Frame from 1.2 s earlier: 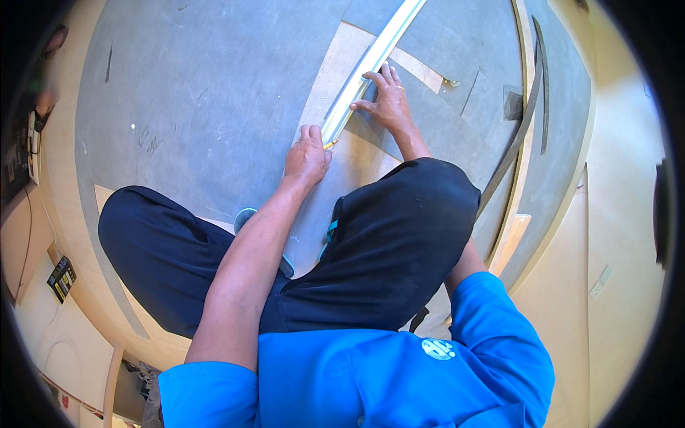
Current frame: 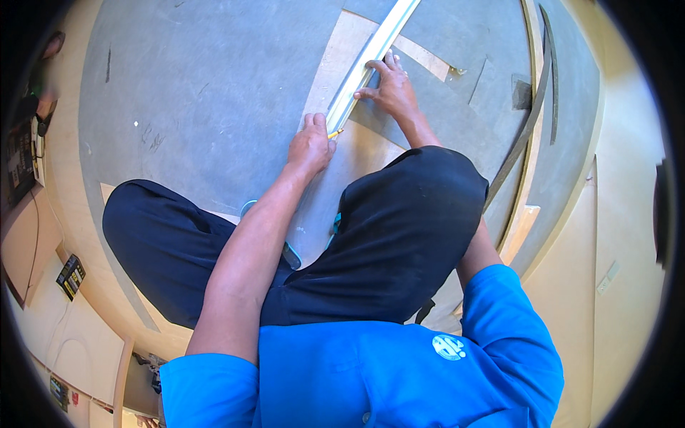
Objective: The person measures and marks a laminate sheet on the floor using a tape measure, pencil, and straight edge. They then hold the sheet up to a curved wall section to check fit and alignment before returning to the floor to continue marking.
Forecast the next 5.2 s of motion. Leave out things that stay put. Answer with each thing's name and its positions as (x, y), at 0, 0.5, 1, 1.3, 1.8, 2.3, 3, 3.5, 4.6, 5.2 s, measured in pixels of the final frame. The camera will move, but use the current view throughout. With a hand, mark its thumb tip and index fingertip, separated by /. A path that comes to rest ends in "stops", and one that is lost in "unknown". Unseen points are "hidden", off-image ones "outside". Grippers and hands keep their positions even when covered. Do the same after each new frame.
yellow pencil: (333, 135) (332, 134) (331, 133) (333, 133) (332, 134) (333, 133) (333, 133) (293, 102) (289, 111) (289, 111)
silver-blue utility knife: hidden hidden hidden hidden hidden hidden hidden hidden (435, 191) (394, 179)
left hand: (332, 143)/(320, 124) (332, 142)/(319, 121) (332, 142)/(319, 121) (332, 143)/(320, 122) (332, 143)/(319, 123) (332, 142)/(318, 122) (332, 143)/(318, 123) (301, 103)/(290, 104) (276, 69)/(258, 76) (401, 138)/(397, 123)

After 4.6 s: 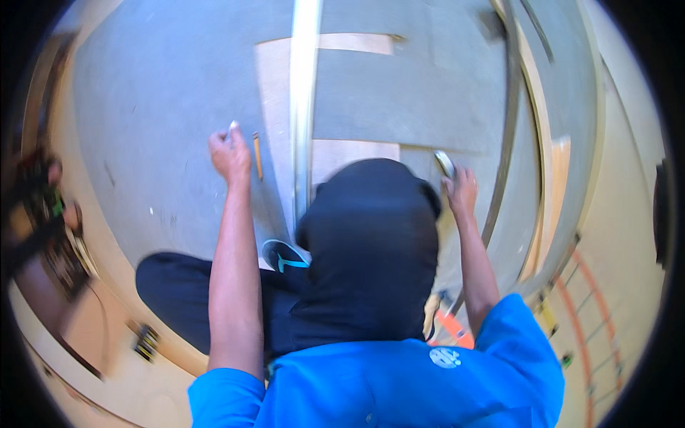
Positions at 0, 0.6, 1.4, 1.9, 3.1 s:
silver-blue utility knife: (445, 165) (395, 172) (312, 186) stops
left hand: (235, 124)/(227, 136) (366, 136)/(357, 123) (320, 194)/(299, 194) (319, 199)/(300, 197) (316, 197)/(298, 190)
right hand: (444, 178)/(454, 162) (376, 131)/(358, 114) (280, 1)/outside outside (299, 0)/outside

